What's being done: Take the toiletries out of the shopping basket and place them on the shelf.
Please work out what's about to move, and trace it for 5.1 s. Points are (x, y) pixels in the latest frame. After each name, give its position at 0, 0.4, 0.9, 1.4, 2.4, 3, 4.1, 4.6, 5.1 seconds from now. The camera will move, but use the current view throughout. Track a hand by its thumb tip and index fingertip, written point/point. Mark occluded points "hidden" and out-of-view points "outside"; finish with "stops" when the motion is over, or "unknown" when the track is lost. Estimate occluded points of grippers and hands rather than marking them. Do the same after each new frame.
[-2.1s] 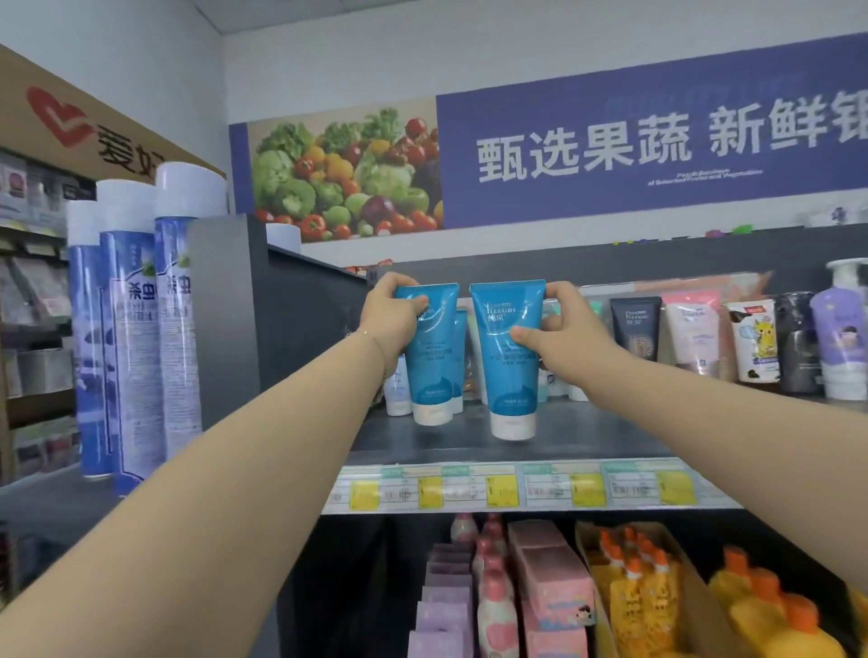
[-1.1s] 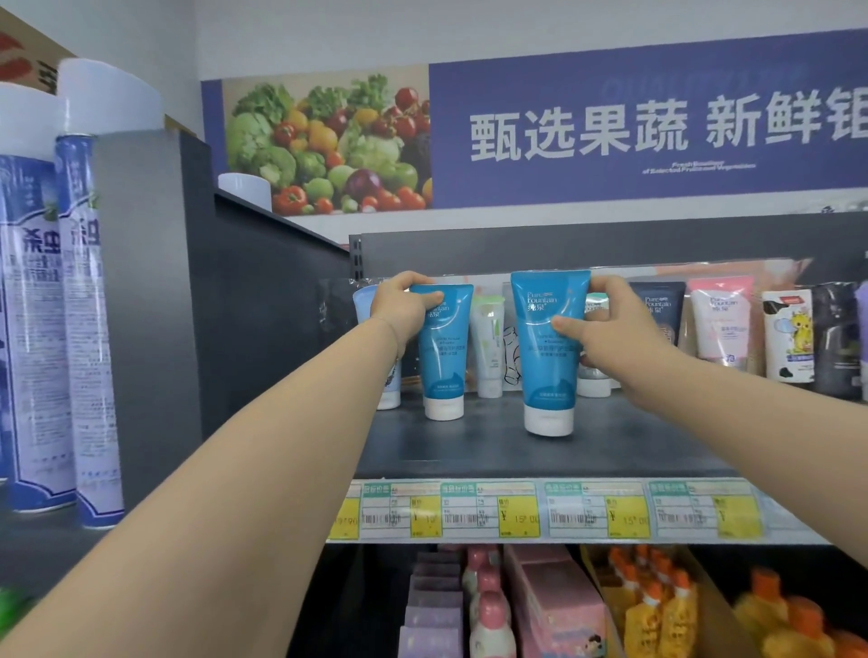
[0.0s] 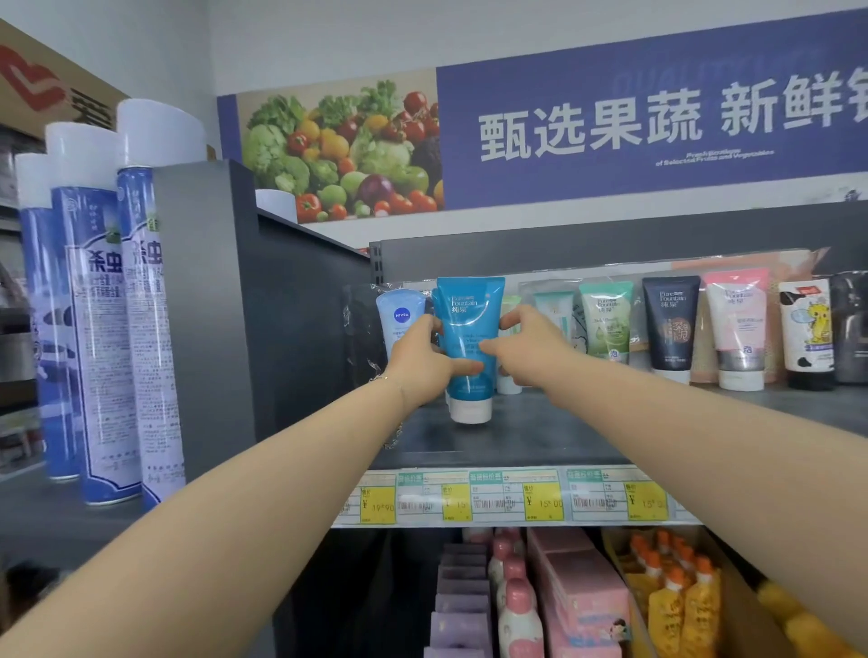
left hand: (484, 367)/(457, 337) (480, 367)/(442, 333) (510, 389)/(502, 373) (719, 465)/(696, 432) outside outside outside outside outside
right hand: (480, 343)/(494, 326) (493, 360)/(501, 352) (572, 380)/(573, 378) (756, 432)/(781, 431) outside outside unknown

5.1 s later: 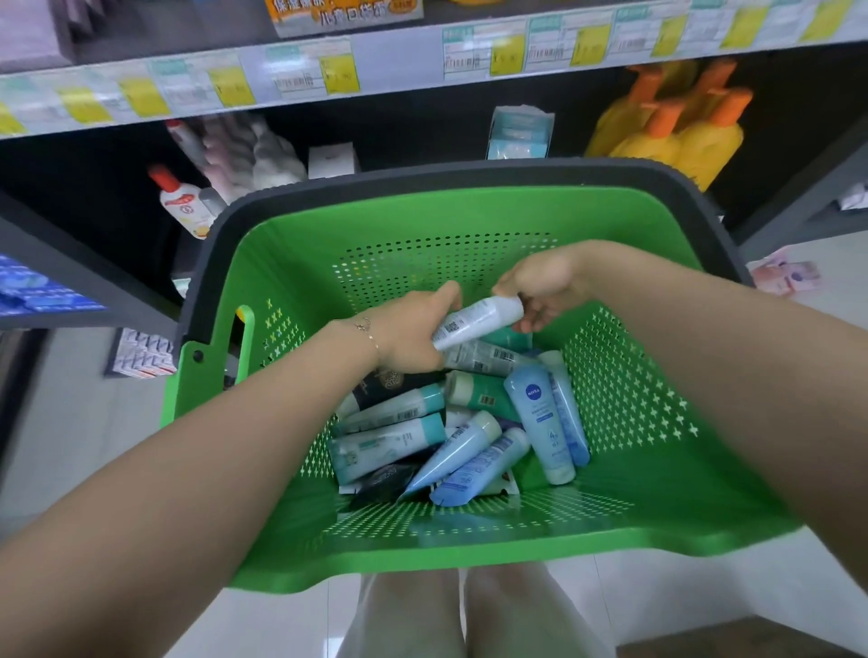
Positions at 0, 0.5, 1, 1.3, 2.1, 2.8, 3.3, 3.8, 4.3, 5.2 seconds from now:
white and pale green tube: (475, 323) (429, 343) (420, 343) (412, 343) (215, 230) hidden hidden hidden hidden hidden
light blue Nivea tube: (541, 422) (535, 419) (537, 429) (522, 391) (432, 170) hidden hidden hidden hidden hidden
left hand: (438, 355)/(458, 310) (450, 338)/(440, 312) (409, 335)/(412, 339) (410, 326)/(412, 316) (337, 162)/(295, 173) unknown
right hand: (494, 298)/(495, 320) (532, 371)/(524, 373) (556, 423)/(531, 389) (541, 388)/(509, 343) (448, 191)/(461, 150) outside unknown

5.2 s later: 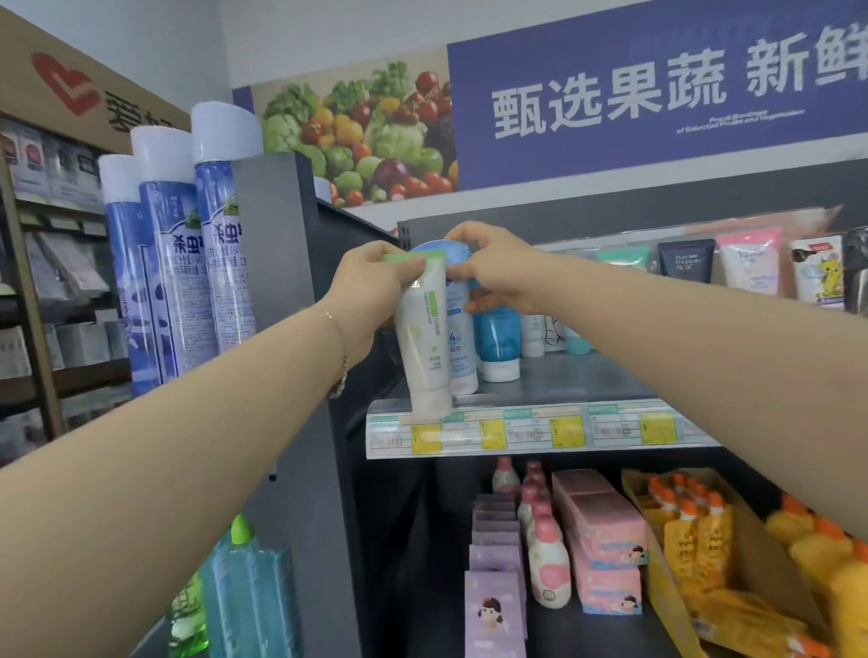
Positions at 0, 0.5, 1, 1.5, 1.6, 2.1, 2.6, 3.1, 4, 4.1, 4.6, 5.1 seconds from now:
white and pale green tube: (425, 334) (415, 337) (401, 308) (404, 313) (405, 314) (404, 321) (403, 322) (456, 304) (650, 270) (647, 265) (589, 280) (542, 299)
light blue Nivea tube: (458, 323) (452, 326) (439, 308) (442, 317) (444, 319) (444, 318) (439, 311) stops
left hand: (423, 263)/(413, 269) (414, 261)/(404, 267) (398, 230)/(391, 235) (400, 237)/(395, 244) (400, 235)/(395, 243) (403, 242)/(397, 252) (404, 245)/(397, 255) (462, 226)/(454, 235) (651, 221)/(618, 225) (623, 263)/(619, 250) (574, 309)/(606, 291) (560, 321)/(558, 318)
right hand: (444, 272)/(443, 256) (429, 269)/(424, 256) (429, 236)/(432, 241) (429, 246)/(420, 246) (425, 247)/(421, 243) (430, 248)/(428, 252) (445, 226)/(423, 226) (516, 222)/(496, 220) (652, 287)/(651, 270) (648, 278)/(649, 261) (604, 289)/(595, 273) (572, 296)/(561, 302)

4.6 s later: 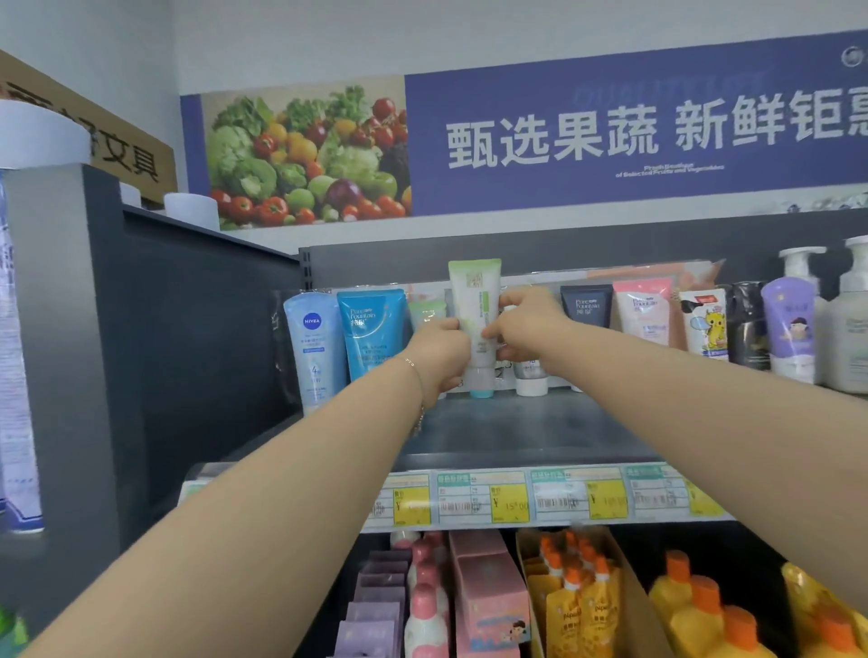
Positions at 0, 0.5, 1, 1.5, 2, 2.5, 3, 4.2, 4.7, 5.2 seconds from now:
white and pale green tube: (476, 323) (440, 338) (434, 334) (434, 345) stops
left hand: (453, 355)/(482, 339) (451, 365)/(453, 360) (448, 364)/(441, 358) (520, 376)/(520, 348) (585, 500)/(576, 460) outside outside outside outside outside
right hand: (489, 334)/(479, 317) (466, 338)/(455, 343) (467, 338)/(468, 346) (539, 356)/(546, 354) (602, 485)/(605, 468) outside outside outside outside outside

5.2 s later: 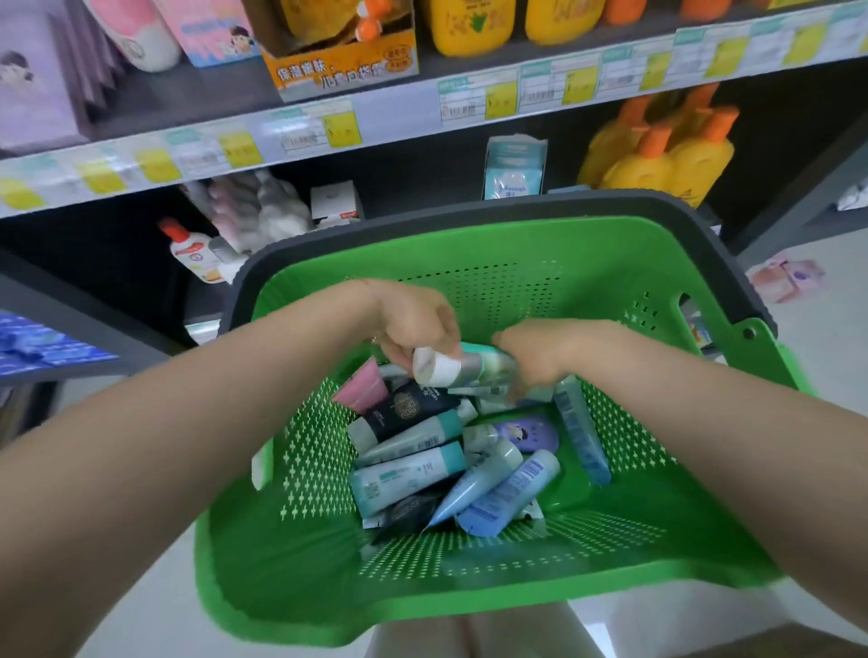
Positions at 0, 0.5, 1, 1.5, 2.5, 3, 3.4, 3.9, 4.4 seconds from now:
green Pure Fountain tube: (464, 366) (471, 329) (416, 350) (391, 334) (381, 330) (389, 336) (346, 255) hidden hidden
pale tube with teal cap: (411, 440) (411, 440) (411, 440) (393, 445) (445, 370) (470, 329) (482, 219) outside hidden
left hand: (456, 352)/(448, 349) (479, 366)/(460, 328) (411, 371)/(410, 344) (414, 361)/(408, 336) (412, 356)/(391, 324) (417, 354)/(395, 324) (397, 262)/(391, 223) outside unknown
right hand: (505, 400)/(506, 370) (470, 340)/(501, 316) (507, 382)/(518, 341) (412, 431)/(402, 424) (434, 413)/(462, 381) (472, 344)/(465, 315) (479, 229)/(475, 178) outside unknown

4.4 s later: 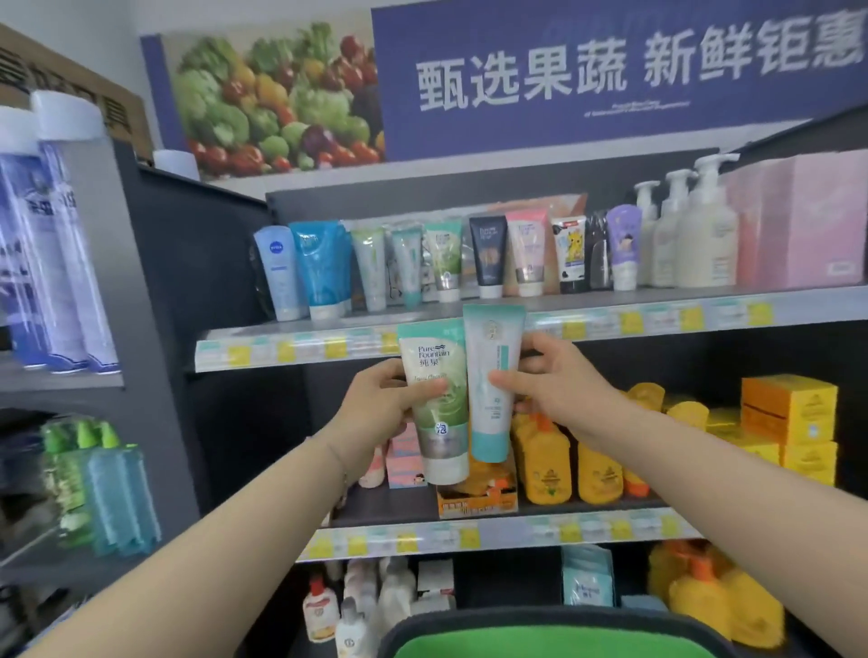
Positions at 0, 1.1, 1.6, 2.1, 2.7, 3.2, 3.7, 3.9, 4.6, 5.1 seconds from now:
green Pure Fountain tube: (438, 399) (401, 237) (379, 245) (379, 254) (371, 243) (383, 255) (415, 260) (431, 257) (441, 261) (443, 255)
pale tube with teal cap: (492, 381) (475, 210) (415, 221) (395, 241) (383, 249) (388, 261) stops
left hand: (447, 386)/(440, 376) (407, 218)/(400, 212) (382, 226)/(368, 221) (381, 237)/(369, 229) (372, 224)/(358, 218) (384, 237)/(371, 230) (416, 240)/(404, 236) (435, 242)/(420, 238) (427, 264)/(431, 256) (440, 274)/(441, 275)
right hand: (490, 373)/(493, 351) (467, 231)/(471, 215) (429, 231)/(437, 220) (417, 248)/(423, 242) (416, 255)/(417, 252) (424, 261)/(428, 258) (431, 264)/(438, 251) (445, 266)/(446, 252) (451, 267)/(448, 262) (452, 272)/(445, 266)

